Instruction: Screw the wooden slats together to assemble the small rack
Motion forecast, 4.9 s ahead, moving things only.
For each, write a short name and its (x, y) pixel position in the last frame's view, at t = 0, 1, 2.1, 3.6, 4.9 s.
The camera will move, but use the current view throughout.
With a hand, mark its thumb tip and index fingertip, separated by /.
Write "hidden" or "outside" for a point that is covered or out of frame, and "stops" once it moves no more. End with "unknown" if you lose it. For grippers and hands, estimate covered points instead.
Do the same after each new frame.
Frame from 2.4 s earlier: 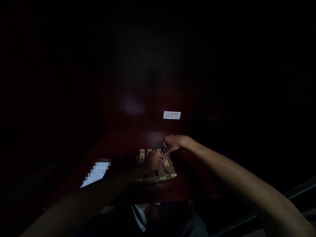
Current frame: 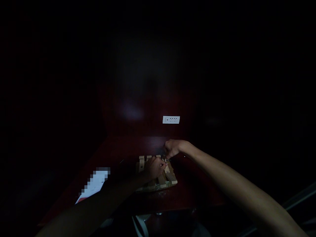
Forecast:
right hand: (168, 159)/(169, 156) (162, 146)/(164, 152) (164, 146)/(165, 151) (163, 147)/(165, 153) (162, 155)/(162, 144)

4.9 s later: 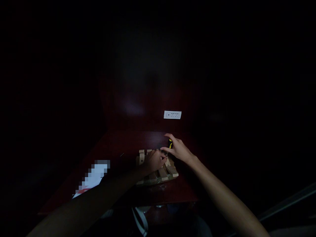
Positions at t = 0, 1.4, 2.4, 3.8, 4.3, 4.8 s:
right hand: (163, 149)/(164, 138) (170, 148)/(168, 146) (171, 150)/(167, 146) (168, 146)/(167, 145) (168, 148)/(166, 145) (167, 148)/(171, 148)

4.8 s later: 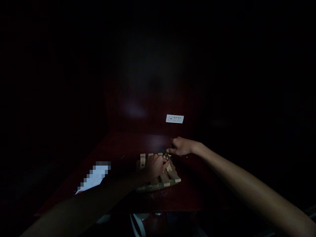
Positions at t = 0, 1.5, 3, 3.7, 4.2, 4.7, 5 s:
right hand: (169, 152)/(173, 153) (173, 151)/(170, 149) (169, 151)/(171, 149) (170, 152)/(170, 148) (168, 150)/(169, 147) (168, 150)/(169, 149) (168, 148)/(173, 150)

